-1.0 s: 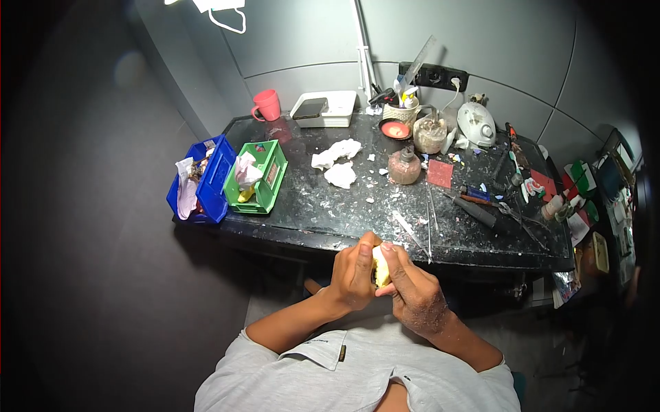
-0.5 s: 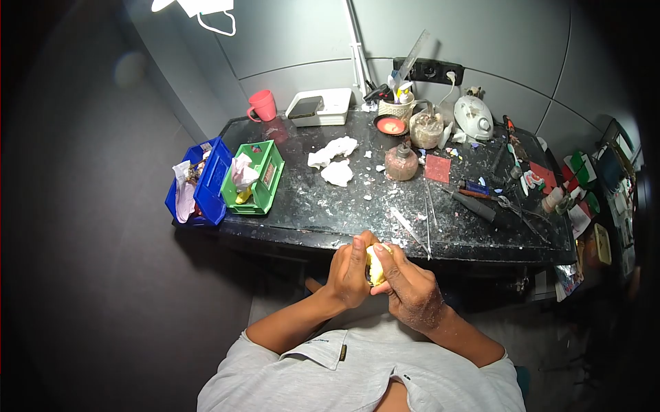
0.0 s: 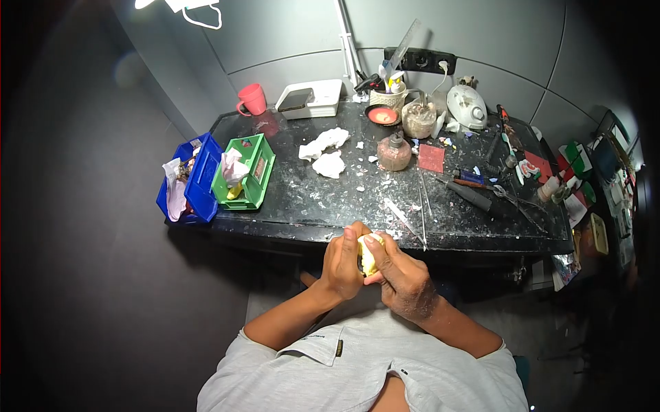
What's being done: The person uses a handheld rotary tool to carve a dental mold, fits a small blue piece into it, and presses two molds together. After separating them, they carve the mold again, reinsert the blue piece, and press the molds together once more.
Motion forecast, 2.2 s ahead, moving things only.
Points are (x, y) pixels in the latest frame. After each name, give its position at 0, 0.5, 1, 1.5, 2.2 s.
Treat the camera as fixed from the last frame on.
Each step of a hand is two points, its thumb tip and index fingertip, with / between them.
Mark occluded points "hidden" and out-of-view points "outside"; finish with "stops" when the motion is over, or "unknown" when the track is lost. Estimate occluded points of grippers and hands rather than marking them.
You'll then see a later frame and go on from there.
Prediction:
large yellow horseshoe-shaped dental mold: (361, 257) (364, 254) (366, 249) (378, 201) (348, 193)
small yellow dental mold: (369, 255) (372, 252) (374, 246) (388, 201) (438, 208)
left hand: (348, 231)/(373, 244) (349, 227)/(375, 241) (351, 220)/(378, 239) (363, 174)/(377, 202) (299, 170)/(367, 185)
right hand: (375, 270)/(370, 236) (377, 267)/(372, 233) (377, 262)/(374, 227) (387, 218)/(393, 182) (430, 224)/(438, 191)

